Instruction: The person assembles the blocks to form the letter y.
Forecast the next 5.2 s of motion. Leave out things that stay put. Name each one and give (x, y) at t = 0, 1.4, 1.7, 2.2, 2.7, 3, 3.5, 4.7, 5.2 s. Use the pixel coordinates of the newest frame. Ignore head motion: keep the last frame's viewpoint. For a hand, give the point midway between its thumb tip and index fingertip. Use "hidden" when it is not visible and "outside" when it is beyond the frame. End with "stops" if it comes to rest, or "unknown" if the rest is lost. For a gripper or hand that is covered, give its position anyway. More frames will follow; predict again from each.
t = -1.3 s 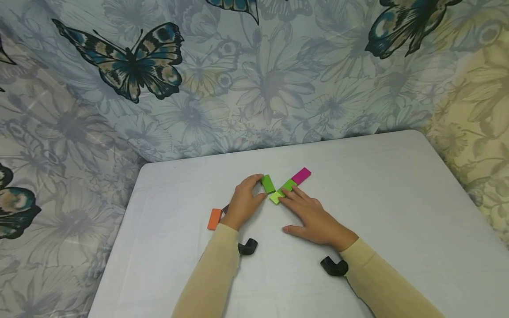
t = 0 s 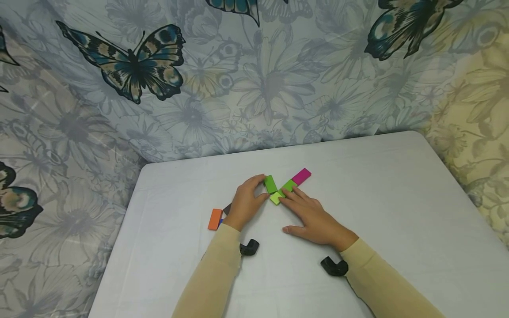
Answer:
left hand: (275, 185) (251, 169) (242, 172) (234, 178) (232, 182) (238, 192) (241, 200) (236, 194) (239, 195)
right hand: (288, 214) (289, 211) (291, 207) (294, 201) (293, 194) (280, 202) (277, 207) stops

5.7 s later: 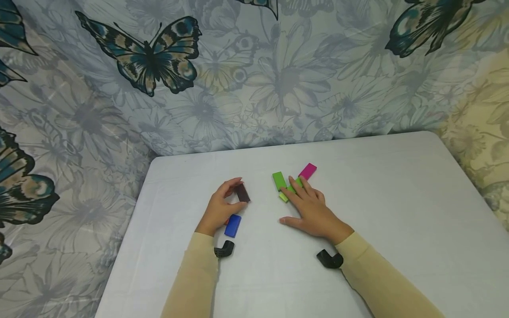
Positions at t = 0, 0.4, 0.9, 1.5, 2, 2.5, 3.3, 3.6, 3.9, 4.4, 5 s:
dark brown block: (242, 193) (239, 190) (241, 184) (249, 170) (255, 163) (262, 161) (270, 164) stops
left hand: (250, 191) (246, 189) (247, 184) (256, 172) (263, 163) (269, 161) (275, 160) (278, 161) (279, 161) (276, 159) (249, 163)

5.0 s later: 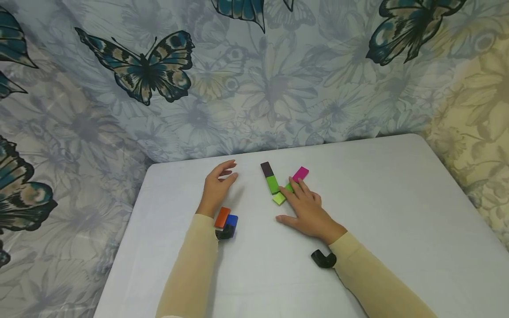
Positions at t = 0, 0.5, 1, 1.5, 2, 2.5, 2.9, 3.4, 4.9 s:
orange block: (223, 217) (223, 217) (223, 217) (223, 217) (223, 217) (218, 212) (217, 211) (216, 207) (237, 205)
left hand: (243, 167) (228, 186) (221, 196) (215, 195) (225, 206) (225, 209) (224, 208) (224, 206) (247, 205)
right hand: (285, 202) (286, 201) (287, 202) (289, 206) (288, 207) (288, 212) (287, 214) unknown

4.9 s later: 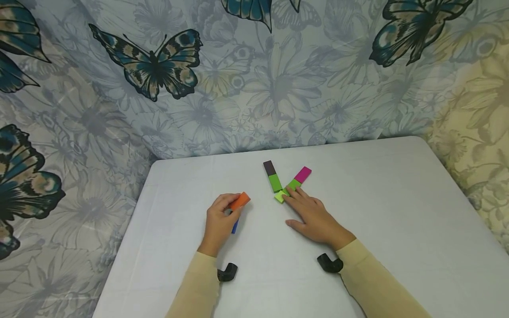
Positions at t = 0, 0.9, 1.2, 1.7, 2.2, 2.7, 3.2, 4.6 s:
orange block: (239, 201) (262, 203) (264, 204) (268, 205) stops
left hand: (249, 202) (270, 203) (273, 203) (277, 205) (272, 204) (272, 206) (273, 206) (236, 184)

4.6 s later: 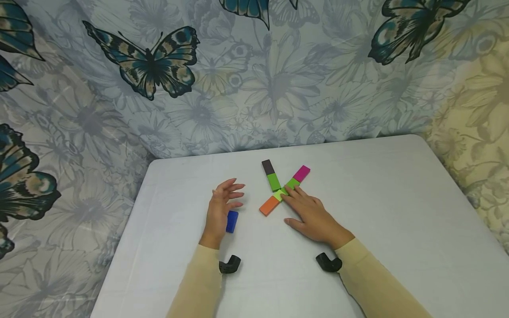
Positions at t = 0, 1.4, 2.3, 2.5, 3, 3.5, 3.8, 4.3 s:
blue block: (231, 222) (232, 219) (229, 214) (227, 210) (226, 208) (231, 209) (239, 210) (252, 218)
left hand: (234, 184) (239, 209) (237, 212) (235, 211) (234, 209) (239, 210) (247, 212) (261, 218)

